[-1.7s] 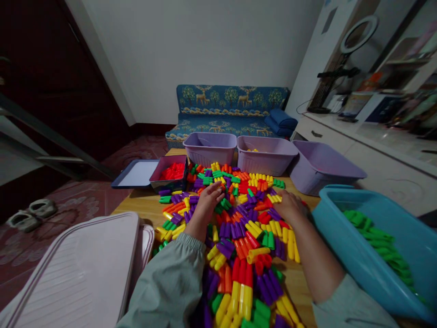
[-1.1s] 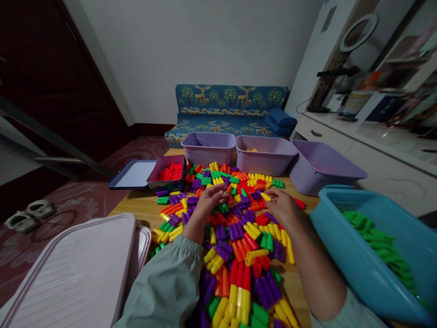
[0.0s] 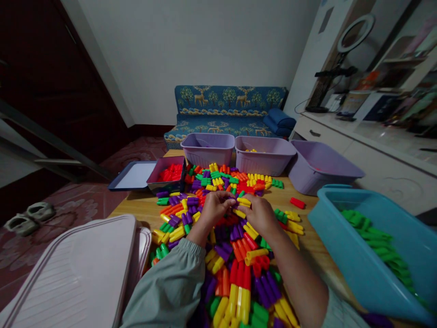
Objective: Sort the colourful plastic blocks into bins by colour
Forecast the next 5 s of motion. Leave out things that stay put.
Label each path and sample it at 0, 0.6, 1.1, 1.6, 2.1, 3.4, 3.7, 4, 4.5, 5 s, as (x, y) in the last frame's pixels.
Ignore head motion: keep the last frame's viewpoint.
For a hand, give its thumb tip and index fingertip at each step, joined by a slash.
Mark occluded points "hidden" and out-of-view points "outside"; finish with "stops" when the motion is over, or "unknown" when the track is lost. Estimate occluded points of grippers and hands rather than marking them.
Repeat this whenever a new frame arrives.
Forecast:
bunch of yellow blocks: (242, 204) (248, 190) (219, 198) (219, 198) (234, 197) (247, 197) (252, 196) (266, 168) (267, 148) hidden
yellow block: hidden hidden (295, 227) (285, 214) (239, 194) hidden hidden hidden hidden hidden
left hand: (239, 200)/(236, 199) (228, 185)/(228, 181) (224, 188)/(225, 188) (223, 189)/(225, 188) (229, 194)/(235, 189) (220, 184)/(224, 182) (223, 188)/(222, 182) (223, 193)/(226, 189) stops
right hand: (240, 205)/(241, 206) (245, 193)/(243, 187) (286, 212)/(276, 204) (283, 220)/(281, 211) (238, 201)/(236, 189) (247, 193)/(247, 193) (251, 193)/(253, 190) (265, 165)/(266, 163) (269, 134)/(263, 135) (245, 181)/(248, 176)

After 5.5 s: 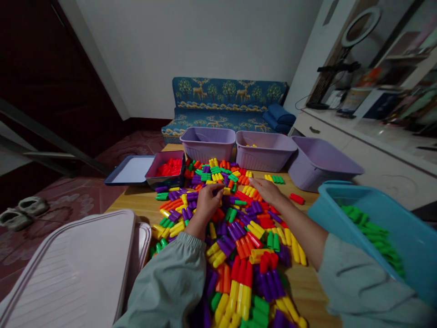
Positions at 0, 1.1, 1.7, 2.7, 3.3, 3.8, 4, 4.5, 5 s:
bunch of green blocks: hidden (262, 184) (260, 185) (247, 196) (241, 195) (269, 178) (353, 179) hidden hidden
left hand: (223, 190)/(226, 186) (214, 193)/(215, 185) (224, 222)/(234, 208) (232, 189)/(225, 189) (240, 195)/(231, 193) (238, 194)/(231, 192) (237, 194)/(231, 192) (231, 195)/(229, 193) (227, 204)/(239, 197)
right hand: (251, 177)/(249, 186) (261, 190)/(260, 181) (266, 194)/(260, 184) (246, 186)/(243, 190) (232, 202)/(233, 194) (265, 177)/(263, 180) (355, 176)/(338, 176) (302, 173)/(294, 171) (242, 210)/(241, 202)

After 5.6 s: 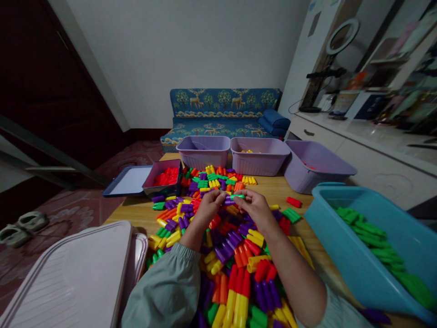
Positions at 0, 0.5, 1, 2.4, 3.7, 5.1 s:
small green block: (237, 197) (240, 196) (263, 193) (254, 200) hidden hidden
left hand: (229, 192)/(228, 200) (237, 202)/(230, 210) (220, 202)/(220, 198) (207, 215)/(213, 204) (221, 207)/(226, 194) (230, 216)/(234, 200)
right hand: (234, 196)/(235, 196) (234, 196)/(233, 199) (258, 193)/(256, 196) (256, 204)/(252, 206) (245, 210)/(240, 199) (242, 200)/(243, 203)

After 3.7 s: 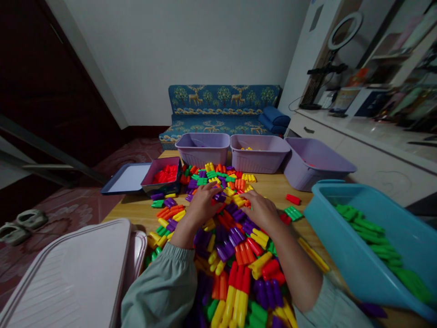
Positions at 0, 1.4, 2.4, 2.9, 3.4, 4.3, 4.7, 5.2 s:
bunch of yellow blocks: hidden (245, 195) (233, 195) (238, 206) (245, 202) (250, 199) stops
left hand: (221, 205)/(225, 192) (230, 213)/(234, 198) (228, 201)/(235, 199) (227, 204)/(237, 190) (232, 199)/(230, 188) (198, 209)/(196, 196) (199, 200)/(190, 193) (196, 201)/(193, 199)
right hand: (245, 207)/(240, 197) (242, 197)/(243, 200) (235, 195)/(233, 184) (243, 184)/(232, 190) (241, 191)/(243, 190) (246, 189)/(248, 189) stops

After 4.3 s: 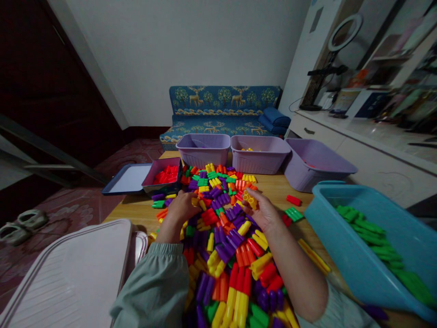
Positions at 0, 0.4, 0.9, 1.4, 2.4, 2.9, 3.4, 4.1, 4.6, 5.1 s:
bunch of yellow blocks: (250, 200) (250, 200) (249, 201) (241, 205) (248, 204) (255, 201) (239, 195) (239, 195) (235, 201) (240, 196)
yellow block: hidden hidden hidden (207, 194) (224, 197) (215, 189) (231, 192) hidden hidden hidden
purple block: hidden hidden hidden (218, 193) (236, 197) (244, 194) hidden hidden hidden hidden
left hand: (199, 209)/(196, 197) (199, 201)/(191, 194) (197, 202)/(194, 200) (208, 191)/(210, 190) (232, 204)/(231, 199) (220, 188)/(217, 185) (234, 194)/(230, 189) (240, 201)/(232, 195) (235, 199)/(234, 190) (226, 188)/(227, 190)
right hand: (246, 190)/(248, 189) (246, 189)/(249, 190) (245, 190)/(248, 191) (236, 195)/(236, 193) (240, 200)/(240, 198) (250, 189)/(252, 187) (247, 186)/(245, 185) (234, 196)/(234, 186) (233, 196)/(233, 193) (235, 190)/(236, 186)

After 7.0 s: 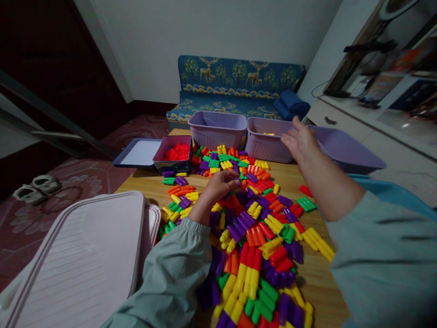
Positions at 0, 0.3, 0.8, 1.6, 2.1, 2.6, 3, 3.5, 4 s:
yellow double-tube block: hidden hidden hidden (251, 207) (249, 197) (240, 206) (241, 203) (249, 186) (234, 190)
left hand: (244, 184)/(241, 179) (245, 183)/(241, 179) (244, 183)/(240, 179) (216, 198)/(217, 187) (219, 193)/(223, 182) (211, 208)/(222, 201) (217, 210)/(218, 200) unknown
right hand: (295, 120)/(286, 125) (291, 217)/(298, 201) (285, 194)/(288, 189) (251, 210)/(252, 200) (247, 201)/(242, 188) (242, 212)/(231, 197) (241, 210)/(233, 195) (242, 193)/(247, 175) (260, 187)/(258, 178)

